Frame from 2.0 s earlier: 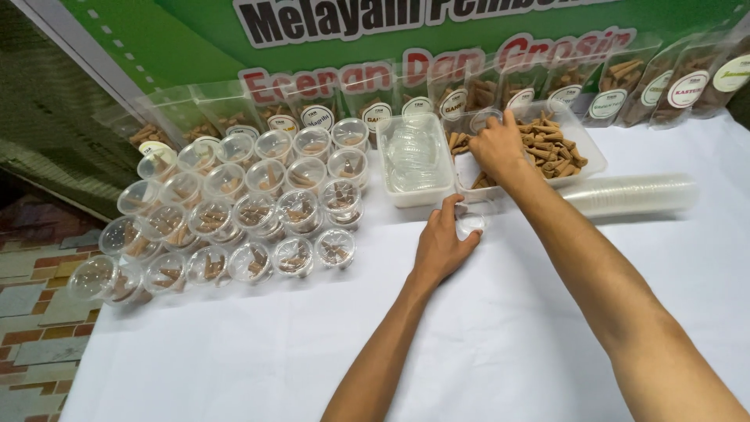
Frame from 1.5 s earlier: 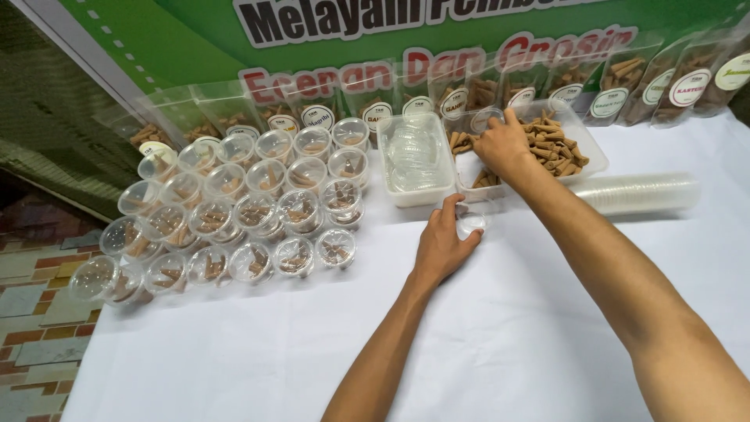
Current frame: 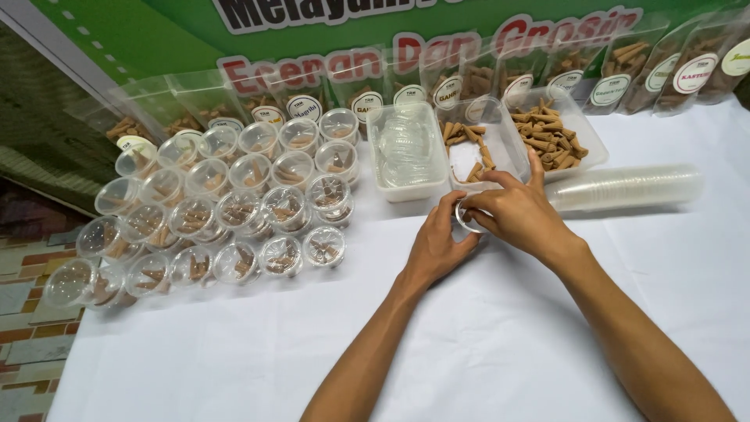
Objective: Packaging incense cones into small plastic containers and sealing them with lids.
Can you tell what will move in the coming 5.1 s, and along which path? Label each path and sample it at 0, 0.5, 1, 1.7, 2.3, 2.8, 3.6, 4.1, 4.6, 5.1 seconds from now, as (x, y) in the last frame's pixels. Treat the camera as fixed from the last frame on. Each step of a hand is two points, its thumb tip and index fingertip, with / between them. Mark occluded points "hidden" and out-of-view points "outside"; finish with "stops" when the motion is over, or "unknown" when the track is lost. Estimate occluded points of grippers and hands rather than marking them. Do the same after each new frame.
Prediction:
brown incense cone: hidden hidden (471, 129) (471, 136) (463, 212) (463, 213) stops
brown incense cone: hidden hidden hidden hidden hidden hidden hidden hidden (468, 137) (479, 218)
right hand: (471, 215)/(468, 207) (495, 161)/(494, 155) (484, 141)/(479, 142) (472, 139)/(477, 134) (481, 213)/(469, 210) (478, 213)/(463, 208) (474, 129)/(470, 124) (471, 124)/(466, 121) (473, 139)/(475, 133) (485, 213)/(486, 211)

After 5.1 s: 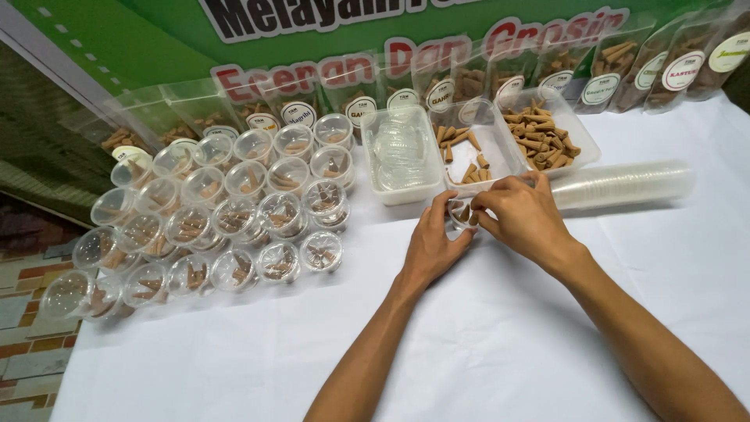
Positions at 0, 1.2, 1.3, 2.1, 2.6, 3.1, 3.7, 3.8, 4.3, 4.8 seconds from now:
small clear plastic cup: (462, 216) (462, 215) (462, 214) (461, 214) (456, 217) (458, 218) (434, 215) stops
clear round plastic lid: hidden hidden hidden hidden hidden hidden hidden hidden (396, 155) (415, 157)
brown incense cone: hidden (450, 136) (449, 136) (450, 142) (462, 217) (463, 218) hidden hidden hidden hidden
left hand: (472, 231)/(455, 194) (472, 231)/(454, 193) (472, 231)/(454, 194) (471, 231)/(453, 194) (472, 232)/(454, 194) (465, 235)/(455, 197) (441, 232)/(429, 197) stops
right hand: (478, 212)/(479, 210) (455, 149)/(454, 147) (450, 149)/(450, 147) (454, 151)/(451, 148) (481, 222)/(472, 216) (478, 230)/(471, 231) (430, 169)/(427, 164) (422, 161)/(421, 157) (416, 160)/(414, 157) (434, 147)/(436, 147)

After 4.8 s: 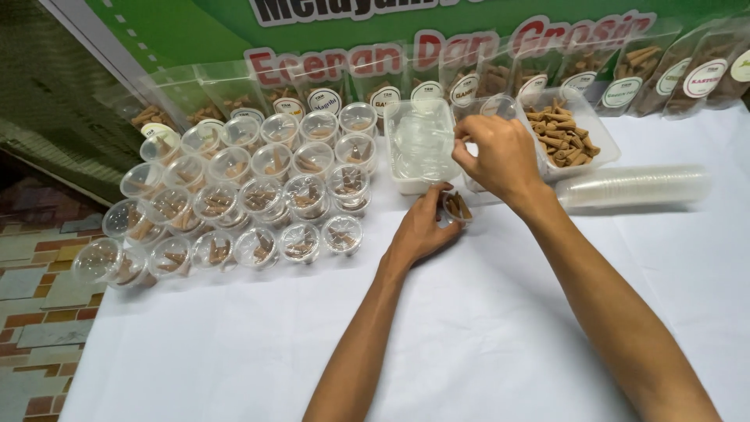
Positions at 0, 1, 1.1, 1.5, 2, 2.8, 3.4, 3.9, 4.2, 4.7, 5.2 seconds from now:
clear round plastic lid: (439, 150) (466, 232) (468, 233) (476, 238) stops
left hand: (460, 224)/(449, 189) (463, 214)/(464, 208) (464, 215)/(467, 209) (475, 224)/(478, 217) (469, 219)/(472, 214) (470, 221)/(472, 213) (475, 225)/(478, 216) (470, 222)/(475, 217) (472, 224)/(473, 216) (469, 221)/(470, 215) (468, 226)/(474, 221)
right hand: (459, 141)/(461, 140) (482, 220)/(480, 205) (484, 219)/(480, 209) stops

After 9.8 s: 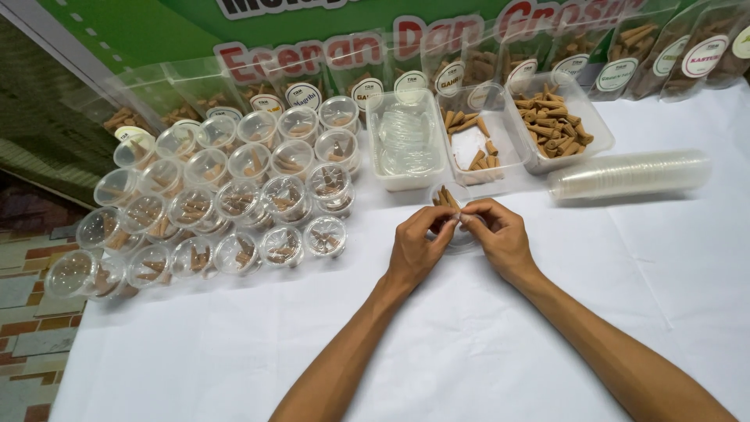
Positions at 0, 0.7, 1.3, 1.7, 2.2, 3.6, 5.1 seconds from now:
small clear plastic cup: (445, 199) (445, 199) (445, 199) (445, 199) (446, 211) (441, 216) (455, 217)
clear round plastic lid: (459, 233) (459, 233) (459, 235) (473, 225) (486, 204) (447, 209) (455, 212)
left hand: (455, 220)/(455, 212) (454, 220)/(457, 214) (452, 221)/(457, 215) (456, 218)/(449, 210) (459, 225)/(444, 216) (455, 223)/(443, 204) (449, 218)/(440, 195)
right hand: (463, 219)/(461, 210) (467, 214)/(466, 206) (464, 218)/(456, 209) (484, 205)/(478, 199) (496, 196)/(488, 181) (452, 222)/(441, 196) (452, 238)/(463, 198)

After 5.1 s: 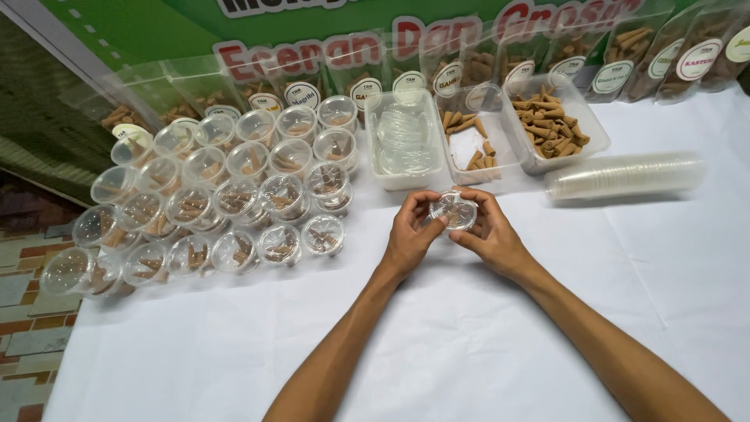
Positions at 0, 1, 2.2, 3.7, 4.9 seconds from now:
small clear plastic cup: (452, 216) (449, 222) (450, 225) (169, 276) (101, 283)
clear round plastic lid: (452, 211) (449, 219) (450, 221) (162, 276) (94, 278)
left hand: (446, 217)/(438, 194) (438, 213)/(448, 198) (449, 217)/(448, 199) (200, 282)/(166, 256) (127, 283)/(106, 277)
right hand: (449, 236)/(460, 198) (450, 242)/(460, 207) (452, 236)/(455, 207) (207, 285)/(184, 245) (145, 280)/(123, 260)

